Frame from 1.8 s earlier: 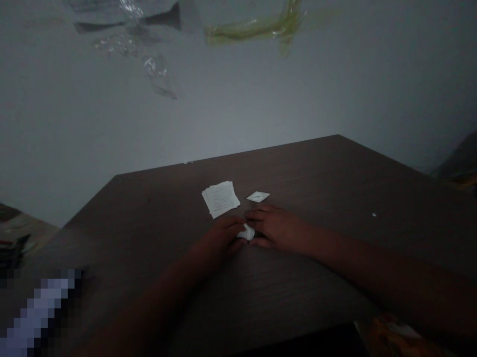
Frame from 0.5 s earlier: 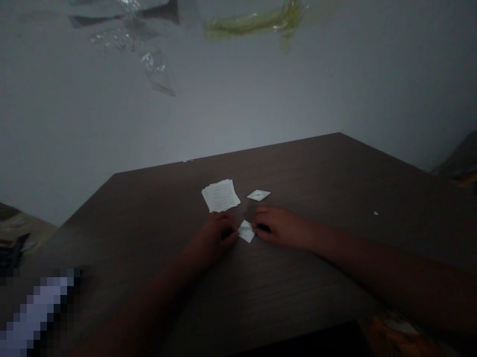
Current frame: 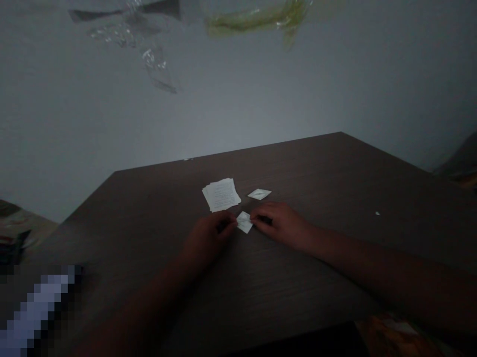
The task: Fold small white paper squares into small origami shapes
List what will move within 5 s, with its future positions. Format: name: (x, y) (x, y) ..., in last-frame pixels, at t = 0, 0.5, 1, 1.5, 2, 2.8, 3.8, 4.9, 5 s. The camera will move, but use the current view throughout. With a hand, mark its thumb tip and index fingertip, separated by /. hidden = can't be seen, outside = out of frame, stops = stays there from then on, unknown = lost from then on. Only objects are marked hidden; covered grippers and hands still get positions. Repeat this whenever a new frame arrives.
small folded white paper: (244, 222) (245, 222) (251, 235) (251, 237) (250, 236) (244, 232) stops
left hand: (234, 225)/(235, 227) (234, 227)/(234, 229) (243, 243)/(245, 246) (240, 237)/(240, 241) (239, 233)/(237, 242) (231, 230)/(238, 231) (231, 233)/(243, 234) (232, 236)/(238, 239) (231, 236)/(238, 240)
right hand: (250, 222)/(248, 226) (246, 224)/(247, 227) (251, 230)/(251, 236) (249, 232)/(255, 236) (246, 228)/(254, 232) (253, 239)/(243, 240) (252, 241)/(237, 243) (250, 238)/(246, 243) (249, 238)/(245, 242)

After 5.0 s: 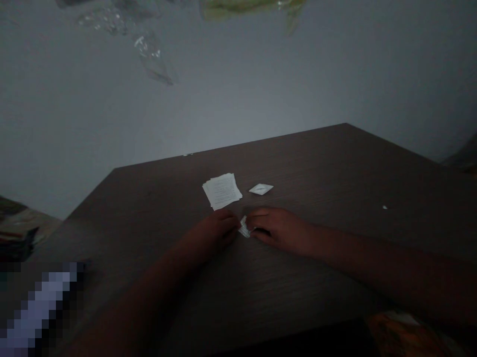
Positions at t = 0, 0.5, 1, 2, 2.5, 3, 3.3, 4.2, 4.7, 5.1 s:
left hand: (233, 231)/(240, 235) (233, 232)/(241, 235) (234, 226)/(232, 234) (234, 230)/(231, 235) (230, 229)/(228, 232) (235, 229)/(240, 232) (237, 229)/(241, 236) (237, 229)/(242, 237) (238, 229)/(242, 236) (240, 232)/(245, 233)
right hand: (252, 233)/(247, 237) (251, 234)/(241, 237) stops

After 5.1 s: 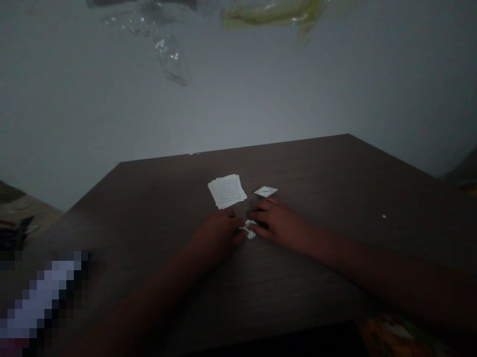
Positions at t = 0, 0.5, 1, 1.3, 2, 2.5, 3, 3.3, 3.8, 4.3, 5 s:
left hand: (241, 232)/(246, 234) (244, 243)/(248, 232) (241, 239)/(246, 237) (240, 239)/(243, 237) (242, 239)/(243, 238) (242, 239)/(244, 239) (243, 240)/(243, 239) (242, 241)/(243, 239) (248, 240)/(247, 239) (247, 243)/(249, 236) (245, 246)/(249, 240)
right hand: (247, 226)/(247, 225) (249, 236)/(247, 226) (249, 238)/(245, 225) (251, 242)/(246, 228) (247, 239)/(248, 229) (256, 252)/(246, 226) (252, 240)/(248, 226) (253, 247)/(246, 225) (251, 234)/(250, 227) (251, 230)/(251, 229) (254, 240)/(251, 229)

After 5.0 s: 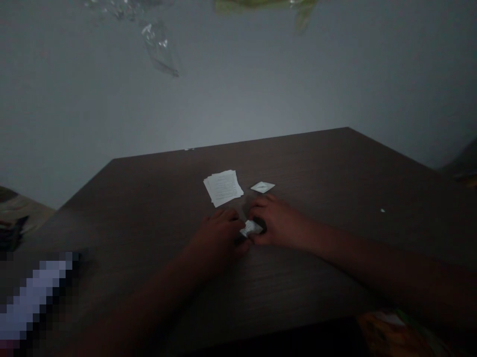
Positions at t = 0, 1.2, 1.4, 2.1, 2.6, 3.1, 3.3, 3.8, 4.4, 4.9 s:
left hand: (242, 243)/(246, 236) (240, 241)/(245, 238) (242, 239)/(245, 236) (244, 240)/(249, 235) (243, 240)/(248, 235) (243, 239)/(247, 232) (243, 241)/(248, 227) (239, 233)/(247, 229) (239, 233)/(248, 222) (245, 235)/(249, 229)
right hand: (251, 237)/(249, 226) (250, 239)/(248, 226) (252, 248)/(248, 227) (251, 228)/(253, 227) (252, 224)/(253, 224) (256, 213)/(256, 216) (257, 216)/(255, 221) (251, 225)/(255, 225) (253, 235)/(248, 235) (260, 232)/(246, 235)

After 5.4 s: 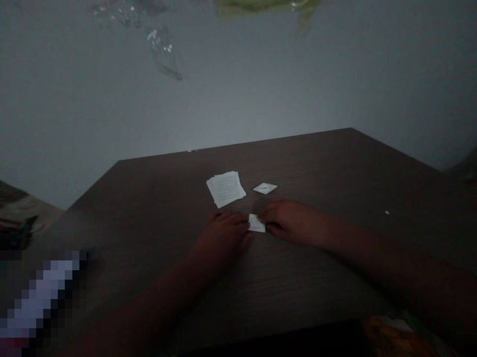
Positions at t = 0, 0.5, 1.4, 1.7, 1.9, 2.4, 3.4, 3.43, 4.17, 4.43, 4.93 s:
small folded white paper: (256, 224) (256, 225) (254, 221) (254, 221) (255, 223) (256, 226) (249, 230) stops
left hand: (245, 234)/(252, 231) (244, 230)/(248, 229) (244, 223)/(246, 228) (246, 222)/(245, 230) (249, 226)/(246, 234) (248, 233)/(256, 225) (236, 228)/(243, 220) (236, 228)/(243, 221) (238, 234)/(248, 240) (241, 237)/(248, 241) (248, 233)/(249, 237)
right hand: (266, 227)/(262, 234) (264, 235)/(257, 233) (257, 219)/(260, 225) (254, 217)/(259, 223) (254, 220)/(257, 224) (256, 222)/(258, 226) (255, 231)/(243, 236) (255, 231)/(244, 237) (254, 231)/(245, 239) (252, 230)/(245, 236) (250, 228)/(246, 235)

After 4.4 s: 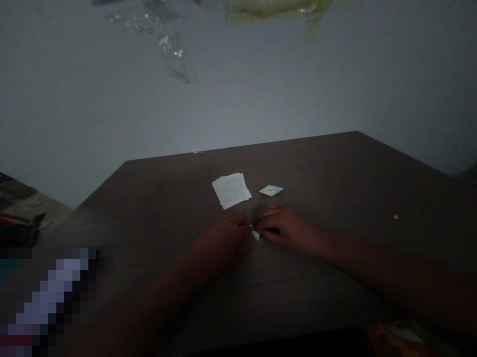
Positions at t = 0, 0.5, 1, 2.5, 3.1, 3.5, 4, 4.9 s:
right hand: (257, 232)/(250, 237) (254, 230)/(251, 236) (254, 229)/(250, 234) (254, 234)/(253, 236) (253, 256)/(248, 238) (257, 238)/(253, 238) (259, 235)/(255, 239) (260, 242)/(253, 239)

